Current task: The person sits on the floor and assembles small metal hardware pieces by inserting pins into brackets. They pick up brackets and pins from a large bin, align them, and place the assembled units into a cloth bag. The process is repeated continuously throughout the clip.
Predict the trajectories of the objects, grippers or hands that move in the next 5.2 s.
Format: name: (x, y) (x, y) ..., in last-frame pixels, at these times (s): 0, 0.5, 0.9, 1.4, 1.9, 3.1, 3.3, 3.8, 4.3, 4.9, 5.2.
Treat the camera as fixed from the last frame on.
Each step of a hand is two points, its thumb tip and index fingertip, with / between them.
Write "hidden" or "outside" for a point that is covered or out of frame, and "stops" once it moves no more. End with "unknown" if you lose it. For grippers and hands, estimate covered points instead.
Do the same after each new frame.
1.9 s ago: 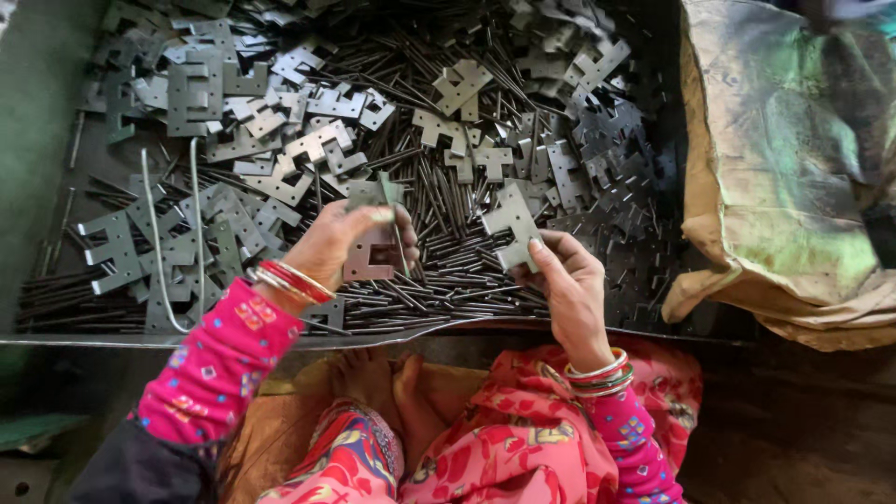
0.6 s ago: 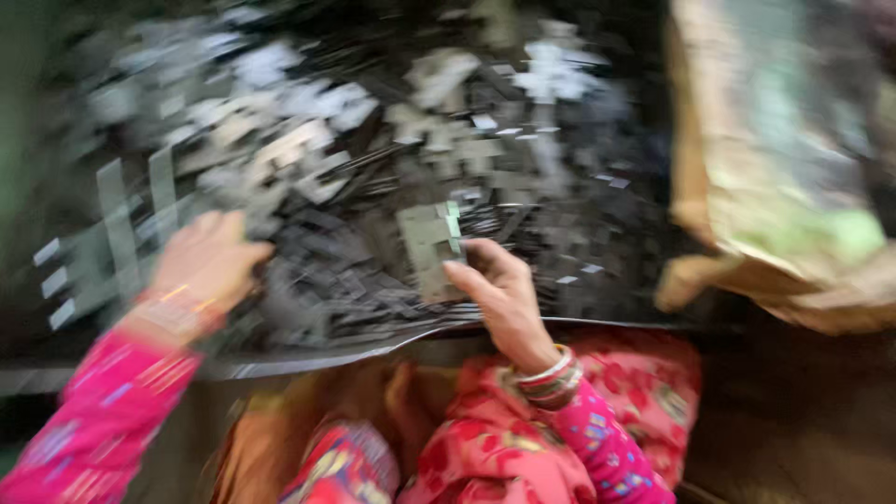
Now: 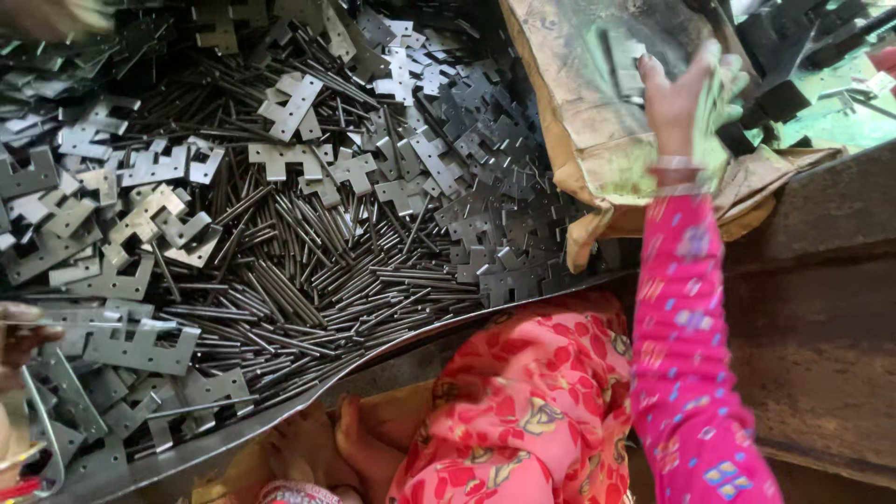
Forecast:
steel hinge leaf: (623, 67) (595, 74) (595, 74) (595, 74) (595, 74) hidden hidden hidden hidden hidden hidden
steel hinge leaf: (626, 67) (601, 72) (601, 72) (601, 72) (601, 72) hidden hidden hidden hidden hidden hidden
steel hinge leaf: hidden (135, 302) (224, 250) (195, 245) (202, 294) (104, 300) (130, 326) (197, 333) (294, 284) (632, 40) (628, 58)
steel hinge leaf: hidden hidden (394, 185) (377, 248) (374, 246) (375, 229) (340, 239) (200, 332) (296, 283) (633, 40) (633, 58)
steel hinge pin: hidden hidden hidden hidden hidden (150, 286) (175, 318) hidden hidden hidden hidden
left hand: (11, 306)/(24, 293) (114, 321)/(126, 291) (243, 277)/(212, 267) (197, 252)/(181, 230) (183, 307)/(190, 307) (103, 275)/(125, 262) (128, 272)/(158, 271) (130, 287)/(215, 276) (173, 341)/(125, 310) (79, 288)/(55, 302) (31, 283)/(44, 272)
right hand: (660, 43)/(718, 28) (411, 175)/(433, 163) (412, 185)/(416, 182) (392, 252)/(404, 249) (393, 253)/(404, 248) (393, 240)/(398, 238) (364, 240)/(360, 237) (257, 315)/(259, 287) (320, 287)/(315, 282) (636, 64)/(636, 67) (651, 60)/(690, 50)

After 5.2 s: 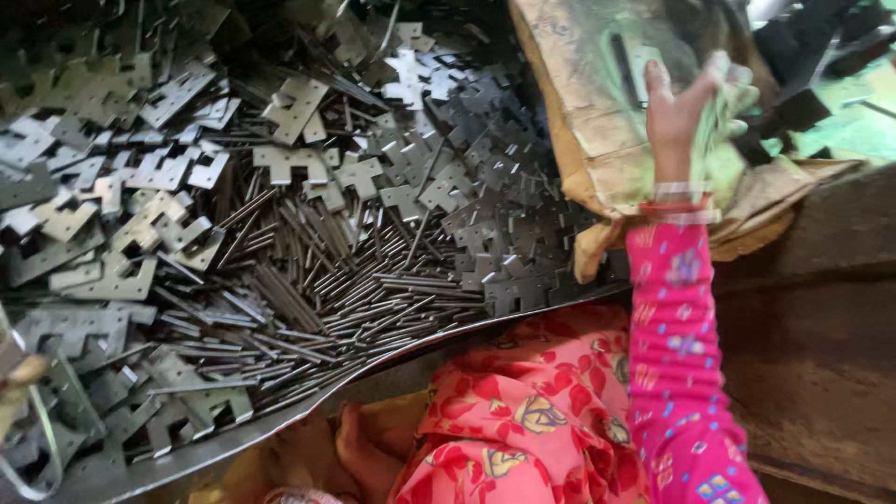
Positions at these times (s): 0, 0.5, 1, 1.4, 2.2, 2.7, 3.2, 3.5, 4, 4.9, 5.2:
steel hinge leaf: (637, 70) (607, 81) (607, 81) (607, 81) (607, 81) hidden hidden hidden hidden hidden hidden
steel hinge leaf: (641, 70) (610, 80) (610, 80) (610, 80) (610, 80) hidden hidden hidden hidden hidden hidden
steel hinge leaf: (115, 308) (127, 334) (266, 308) (250, 287) (234, 318) (326, 278) (470, 128) (645, 81) (631, 92) stops
steel hinge leaf: hidden hidden (354, 214) (332, 206) (239, 317) (329, 277) (473, 128) (647, 82) (633, 92) stops
steel hinge leaf: hidden hidden hidden hidden hidden hidden (179, 212) (103, 267) (142, 345) (220, 263) (59, 280)
steel hinge leaf: hidden hidden hidden hidden hidden hidden hidden hidden hidden (362, 205) (346, 250)
left hand: (57, 282)/(69, 272) (141, 322)/(165, 320) (236, 320)/(248, 306) (256, 311)/(249, 290) (176, 272)/(244, 277) (257, 244)/(253, 238) (106, 221)/(100, 226) (37, 262)/(55, 254) (114, 299)/(141, 309) (229, 280)/(213, 276) (91, 241)/(103, 243)
right hand: (658, 72)/(697, 64) (359, 194)/(361, 166) (366, 235)/(360, 205) (372, 224)/(362, 206) (236, 258)/(241, 229) (334, 289)/(325, 273) (506, 163)/(506, 144) (667, 66)/(684, 65) (419, 164)/(433, 152) (384, 184)/(373, 185) (356, 246)/(351, 221)

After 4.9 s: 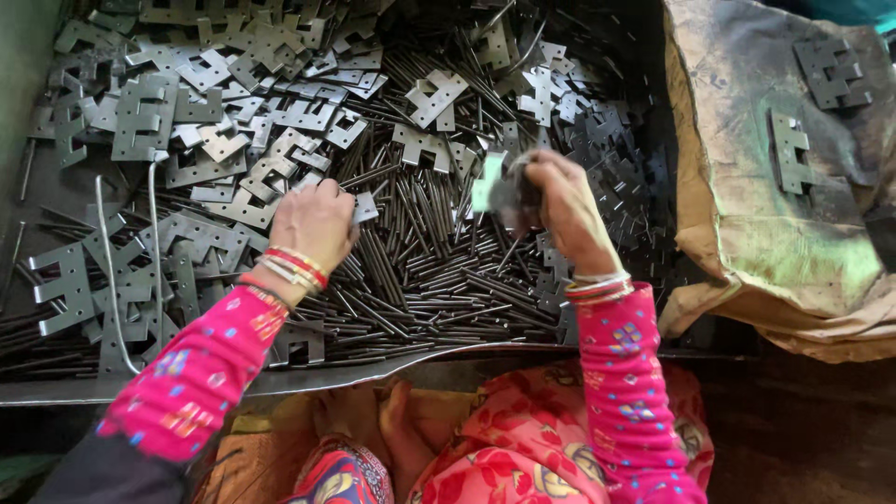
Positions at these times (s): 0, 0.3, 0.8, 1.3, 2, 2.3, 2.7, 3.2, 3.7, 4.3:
steel hinge leaf: (350, 204) (244, 180) (386, 251) (404, 253) (578, 159) (808, 130) (812, 140) hidden hidden hidden
steel hinge leaf: (501, 188) (473, 224) (390, 248) (406, 253) (581, 159) (812, 131) (817, 139) hidden hidden hidden
steel hinge leaf: hidden hidden hidden hidden (345, 179) (236, 115) (311, 192) (319, 188) (368, 198) (386, 243)
steel hinge leaf: hidden hidden hidden hidden hidden hidden hidden (513, 164) (491, 228) (389, 243)
left hand: (349, 222)/(338, 215) (273, 153)/(279, 158) (359, 190)/(399, 215) (379, 193)/(406, 215) (303, 160)/(322, 165) (212, 144)/(231, 145) (302, 192)/(319, 181) (334, 203)/(318, 194) (372, 216)/(363, 201) (362, 183)/(409, 208)
right hand: (523, 173)/(509, 171) (477, 224)/(479, 200) (390, 193)/(398, 175) (426, 258)/(418, 241) (596, 191)/(601, 176) (814, 125)/(826, 117) (601, 162)/(618, 153) (537, 167)/(528, 160) (484, 233)/(489, 215) (394, 220)/(397, 205)

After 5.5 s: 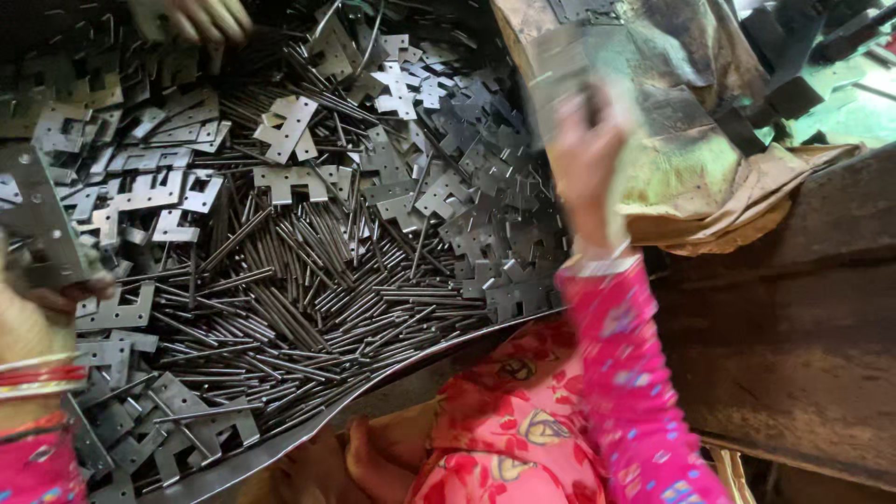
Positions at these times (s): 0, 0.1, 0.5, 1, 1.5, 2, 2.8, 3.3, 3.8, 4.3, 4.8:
steel hinge leaf: (563, 77) (620, 66) (609, 82) (609, 82) (609, 82) hidden hidden hidden hidden hidden hidden
steel hinge leaf: (566, 77) (623, 66) (612, 81) (612, 81) (612, 81) hidden hidden hidden hidden hidden hidden
steel hinge leaf: (39, 217) (55, 223) (288, 321) (71, 277) (236, 238) (252, 296) (309, 287) (420, 157) (629, 85) (619, 84) hidden
steel hinge leaf: hidden hidden hidden hidden (344, 253) (282, 243) (311, 286) (423, 157) (633, 85) (623, 83) hidden
steel hinge leaf: hidden hidden hidden hidden hidden hidden hidden (167, 251) (21, 295) (17, 272) (246, 254)
left hand: (35, 262)/(54, 260) (55, 268)/(58, 263) (270, 318)/(268, 316) (15, 251)/(60, 249) (232, 261)/(218, 250) (208, 263)/(250, 258) (178, 255)/(175, 230) (98, 236)/(110, 232) (194, 296)/(218, 299) (90, 264)/(83, 259) (236, 265)/(229, 253)
right hand: (572, 99)/(575, 90) (621, 66)/(629, 60) (475, 158)/(486, 140) (371, 238)/(374, 208) (352, 277)/(352, 253) (285, 262)/(281, 243) (327, 294)/(319, 285) (451, 183)/(455, 169) (617, 79)/(648, 70) (413, 226)/(411, 200) (394, 270)/(382, 249)

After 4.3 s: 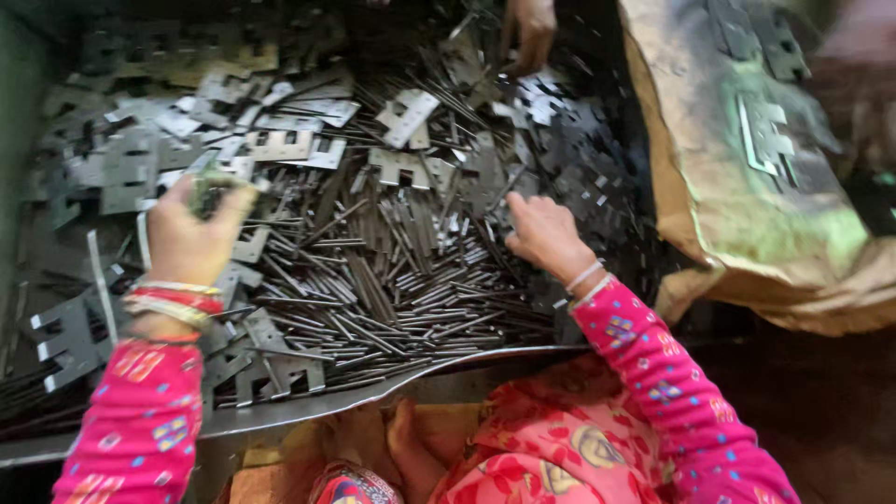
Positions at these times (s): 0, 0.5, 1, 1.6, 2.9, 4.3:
steel hinge leaf: (213, 189) (360, 221) (347, 249) (409, 265) (739, 127) hidden
steel hinge leaf: hidden (480, 266) (401, 183) (412, 265) (743, 127) hidden
steel hinge leaf: hidden hidden hidden hidden (272, 269) (305, 282)
left hand: (254, 197)/(247, 192) (350, 228)/(348, 217) (329, 209)/(368, 216) (389, 223)/(399, 248) (260, 243)/(280, 254) (287, 238)/(333, 243)
right hand: (510, 231)/(514, 206) (488, 266)/(483, 244) (413, 244)/(413, 228) (430, 274)/(419, 266) (535, 207)/(548, 197) (336, 343)/(335, 289)

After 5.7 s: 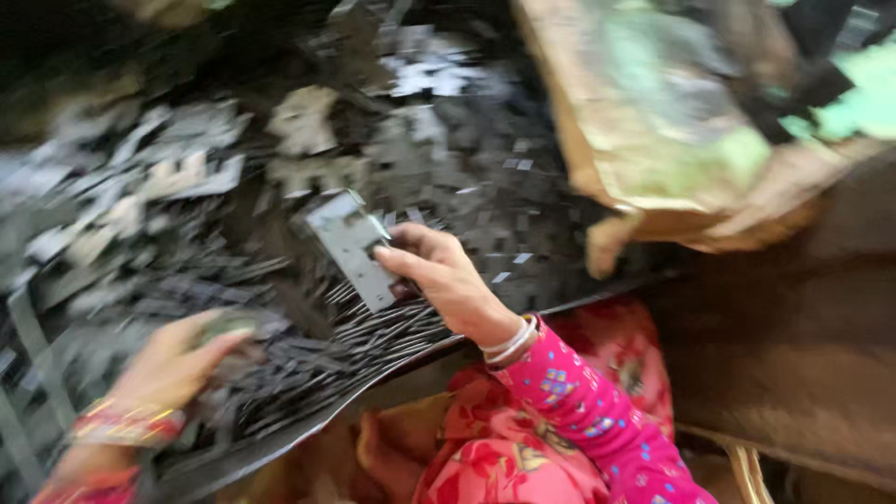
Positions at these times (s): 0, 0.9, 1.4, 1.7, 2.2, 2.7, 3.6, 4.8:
steel hinge leaf: (356, 249) (661, 58) hidden hidden hidden hidden hidden hidden
steel hinge leaf: (358, 249) (683, 63) hidden hidden hidden hidden hidden hidden
steel hinge leaf: (238, 330) (258, 333) (256, 313) (242, 312) (231, 297) (282, 275) (668, 42) hidden
steel hinge leaf: hidden hidden (391, 182) (276, 255) (234, 298) (284, 274) (672, 42) hidden
steel hinge leaf: hidden hidden hidden hidden hidden (220, 328) (209, 323) (289, 331)
left hand: (243, 326)/(242, 331) (257, 309)/(281, 302) (254, 302)/(274, 291) (212, 282)/(256, 284) (230, 292)/(248, 275) (230, 343)/(193, 337) (204, 312)/(226, 294) (272, 335)/(273, 324)
right hand: (391, 245)/(381, 238) (392, 196)/(396, 167) (405, 192)/(414, 175) (306, 255)/(301, 238) (277, 308)/(277, 276) (302, 289)/(296, 267) (571, 120)/(588, 99) (405, 244)/(412, 229)

